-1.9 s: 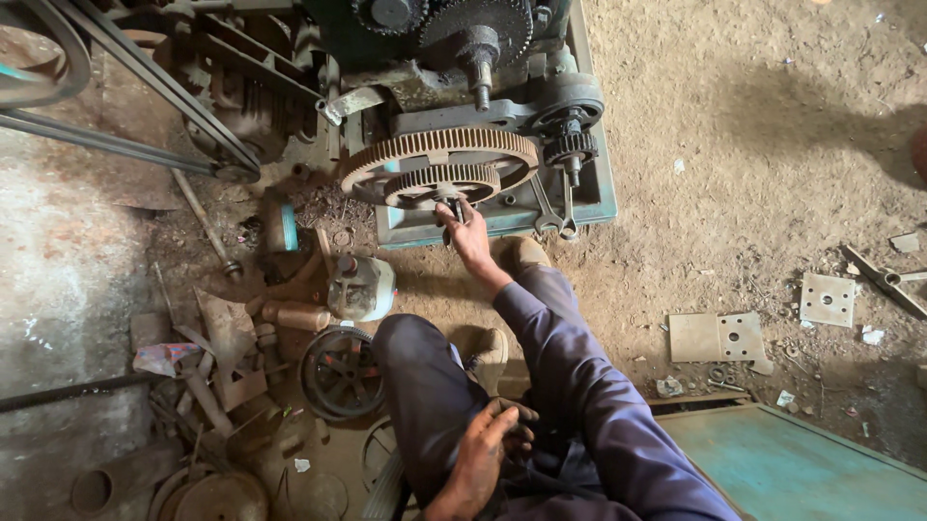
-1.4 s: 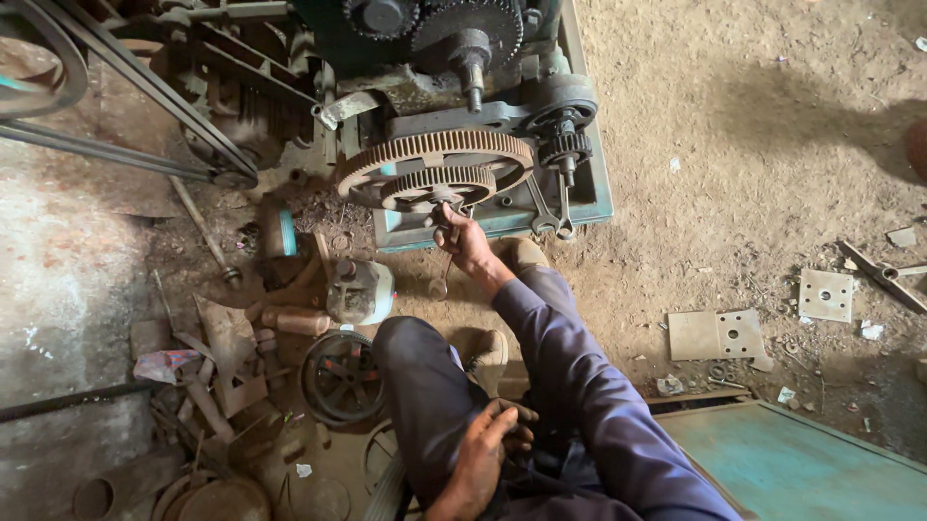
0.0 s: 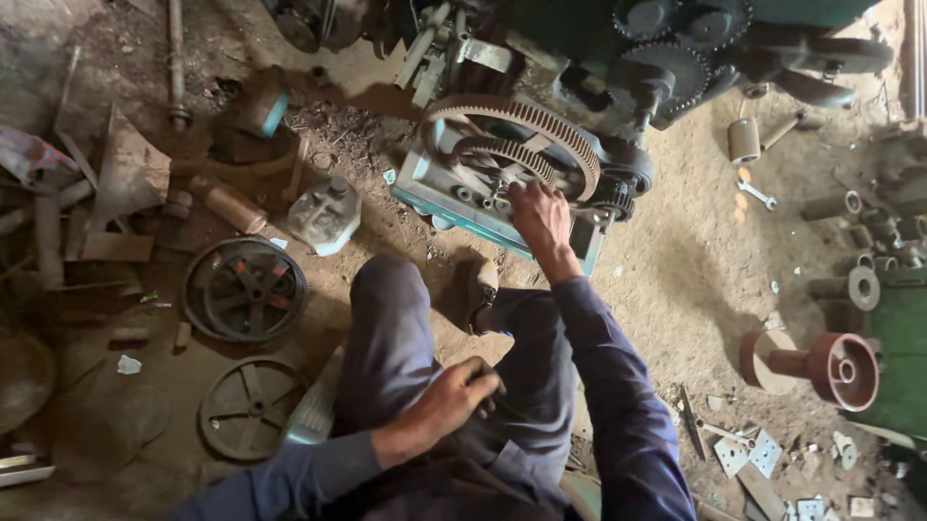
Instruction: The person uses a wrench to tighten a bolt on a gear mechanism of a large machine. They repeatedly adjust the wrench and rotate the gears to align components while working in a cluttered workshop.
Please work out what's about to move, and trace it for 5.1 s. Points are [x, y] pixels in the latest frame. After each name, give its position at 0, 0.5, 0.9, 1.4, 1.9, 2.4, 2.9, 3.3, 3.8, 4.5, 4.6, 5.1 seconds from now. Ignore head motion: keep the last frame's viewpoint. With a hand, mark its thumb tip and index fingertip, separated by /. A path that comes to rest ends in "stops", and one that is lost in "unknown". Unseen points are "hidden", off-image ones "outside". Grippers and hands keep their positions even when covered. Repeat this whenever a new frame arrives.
steel open-ended wrench: [527, 195] [516, 180] [540, 182] [552, 210] [509, 210] [550, 218] [520, 184] [514, 180] [516, 184] [526, 181] [524, 181] [540, 202]
right hand: [514, 202]/[514, 192] [508, 192]/[507, 192] [504, 189]/[507, 191] [518, 191]/[523, 184] [512, 196]/[505, 193] [520, 203]/[521, 189] [503, 194]/[504, 195] [504, 186]/[505, 190] [506, 190]/[507, 191] [535, 182]/[539, 189] [534, 183]/[538, 190] [543, 211]/[552, 205]

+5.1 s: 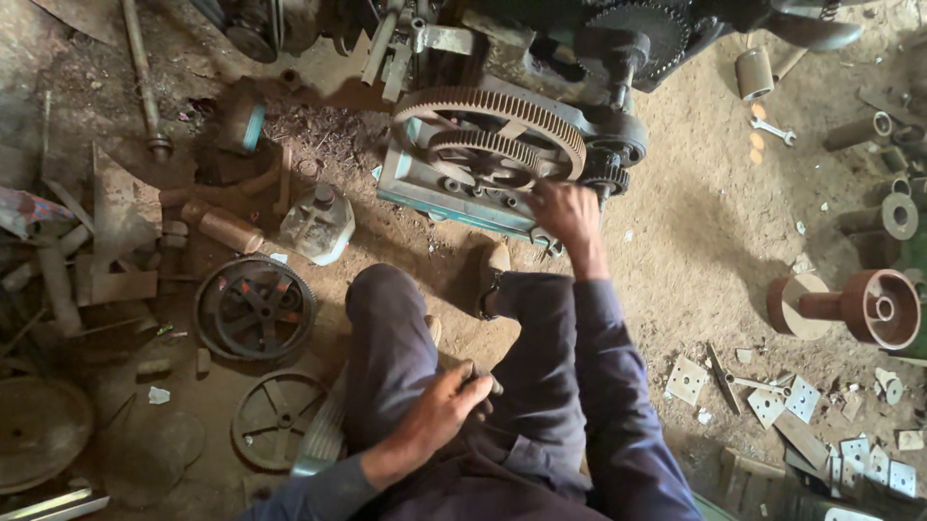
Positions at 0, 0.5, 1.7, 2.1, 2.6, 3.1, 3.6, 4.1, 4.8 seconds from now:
steel open-ended wrench: [519, 190] [485, 208] [498, 187] [494, 185] [492, 179] [510, 184] [501, 204] [480, 243] [496, 222]
small dark metal bushing: [482, 382] [478, 379] [470, 383] [467, 385] [459, 382] [451, 385] [458, 375] [468, 366] hidden
left hand: [487, 382]/[493, 390] [481, 372]/[485, 381] [474, 391]/[479, 392] [474, 393]/[479, 390] [465, 386]/[465, 376] [450, 393]/[452, 379] [457, 385]/[462, 375] [466, 375]/[473, 362] [483, 427]/[494, 409]
right hand: [523, 199]/[532, 191] [479, 219]/[483, 230] [520, 189]/[512, 185] [512, 182]/[512, 180] [501, 182]/[502, 184] [522, 192]/[527, 198] [520, 224]/[524, 224] [464, 258]/[462, 270] [501, 229]/[488, 212]

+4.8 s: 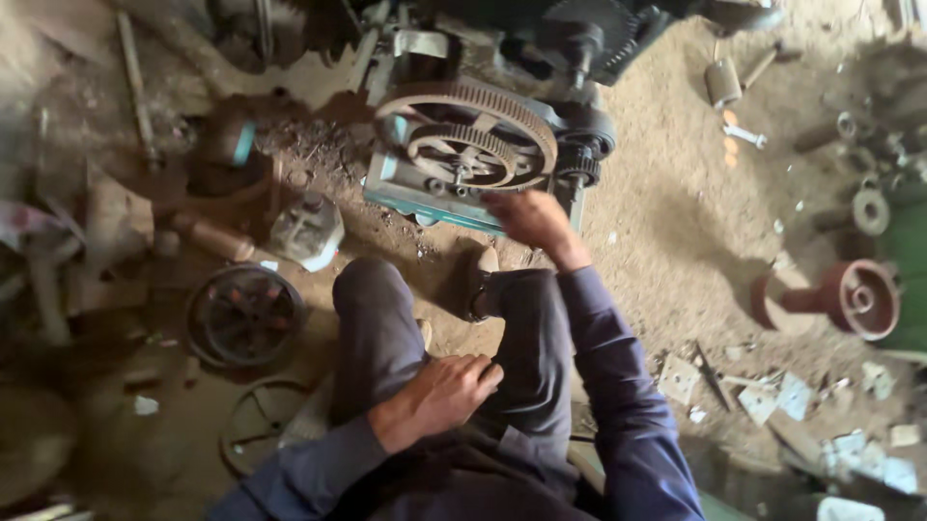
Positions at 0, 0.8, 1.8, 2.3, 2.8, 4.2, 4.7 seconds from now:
steel open-ended wrench: [490, 205] [468, 175] [496, 185] [464, 214] [461, 244] [479, 176] [487, 178]
left hand: [484, 390]/[494, 372] [488, 417]/[499, 398] [489, 411]/[496, 397] [492, 404]/[499, 393] [508, 410]/[519, 392] [497, 418]/[500, 407] [491, 417]/[495, 402]
right hand: [495, 212]/[482, 197] [472, 167]/[473, 164] [514, 194]/[522, 193] [449, 235]/[443, 247] [472, 258]/[474, 249] [496, 173]/[486, 167] [500, 185]/[496, 173]

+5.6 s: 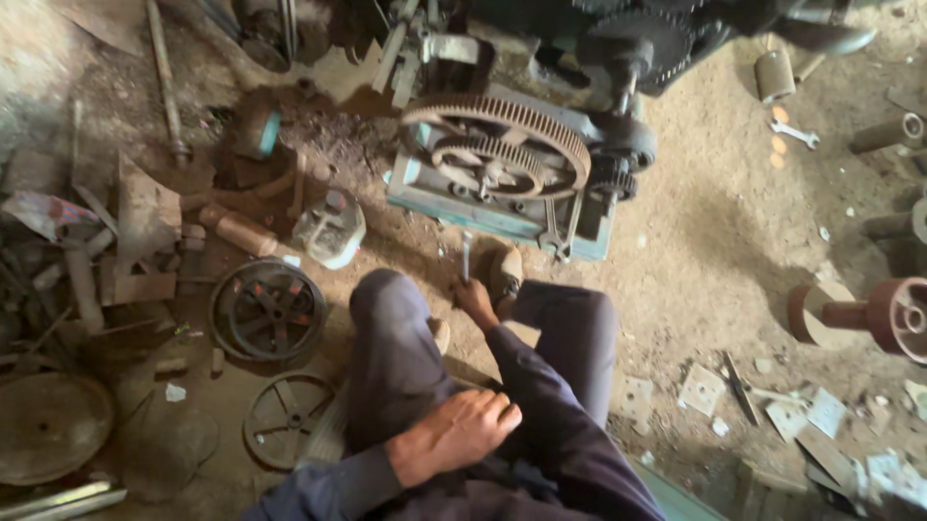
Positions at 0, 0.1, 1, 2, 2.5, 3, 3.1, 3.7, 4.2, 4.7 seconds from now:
steel open-ended wrench: [466, 260] [453, 254] [496, 203] [500, 194] [477, 248] [485, 228] [487, 219] [491, 226] [499, 227] [499, 227]
hex nut: [487, 182] [487, 182] [473, 200] [475, 197] [482, 180] [482, 180] [482, 180] [504, 182] [510, 183] [517, 184]
left hand: [499, 427]/[509, 410] [501, 432]/[513, 415] [514, 458]/[521, 445] [510, 461]/[516, 447] [501, 449]/[511, 433] [501, 443]/[515, 423] [499, 445]/[510, 423] [483, 421]/[494, 401] [470, 416]/[485, 397] [484, 415]/[495, 395]
right hand: [448, 274]/[448, 287] [448, 275]/[449, 275] [518, 199]/[507, 196] [521, 196]/[522, 201] [479, 260]/[481, 256] [478, 222]/[480, 218] [479, 212]/[486, 205] [499, 184]/[488, 198] [501, 186]/[494, 202] [509, 187]/[494, 193]

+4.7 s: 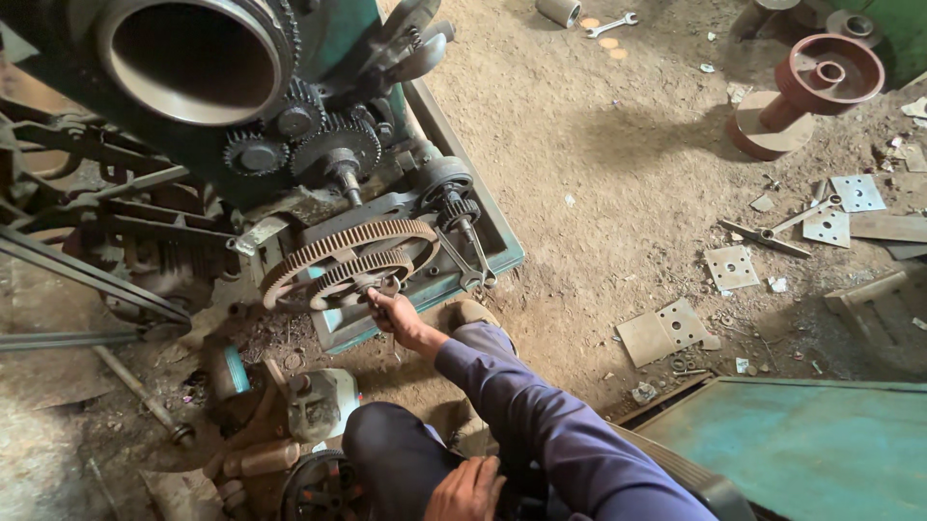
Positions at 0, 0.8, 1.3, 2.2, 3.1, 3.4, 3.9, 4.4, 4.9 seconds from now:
steel open-ended wrench: [394, 321] [389, 324] [384, 333] [396, 369] [394, 296] [407, 312] [385, 332] [368, 310] [367, 300]
hex nut: [368, 288] [362, 293] [357, 296] [353, 300] [366, 305] [368, 295] [368, 295] [357, 309] [366, 301]
left hand: [499, 482]/[492, 459] [498, 485]/[489, 465] [498, 486]/[488, 465] [509, 489]/[501, 474] [527, 503]/[523, 491] [529, 497]/[527, 484] [535, 492]/[533, 474] [528, 509]/[525, 496] [539, 499]/[534, 483]
right hand: [371, 290]/[367, 304] [369, 293]/[369, 305] [367, 297]/[359, 311] [405, 368]/[391, 359] [408, 294]/[407, 285] [416, 333]/[416, 335] [404, 340]/[396, 330] [379, 300]/[367, 305] [369, 296]/[375, 296]

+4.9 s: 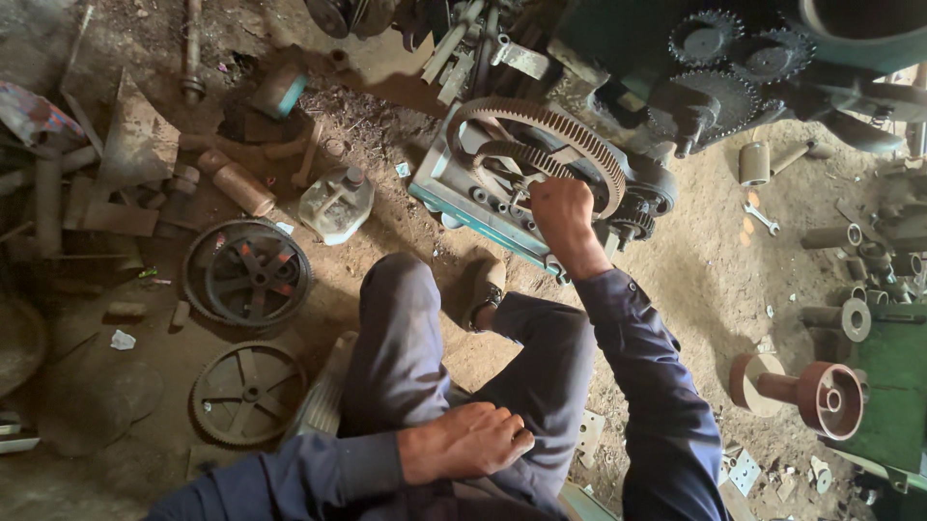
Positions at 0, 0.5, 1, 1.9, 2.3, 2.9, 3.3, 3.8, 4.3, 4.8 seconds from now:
steel open-ended wrench: [532, 192] [529, 204] [508, 222] [546, 206] [544, 198] [525, 204] [511, 225] [567, 228] [551, 207] [556, 188]
hex nut: [519, 190] [520, 187] [518, 192] [520, 194] [518, 184] [519, 185] [518, 179] [526, 185] [517, 192] [515, 165]
right hand: [539, 193]/[539, 198] [535, 221]/[534, 211] [500, 235]/[494, 238] [546, 199]/[548, 195] [537, 206]/[543, 188] [520, 206]/[521, 204] [508, 231]/[510, 230] [553, 216]/[550, 214] [542, 202]/[544, 201] [530, 187]/[534, 179]

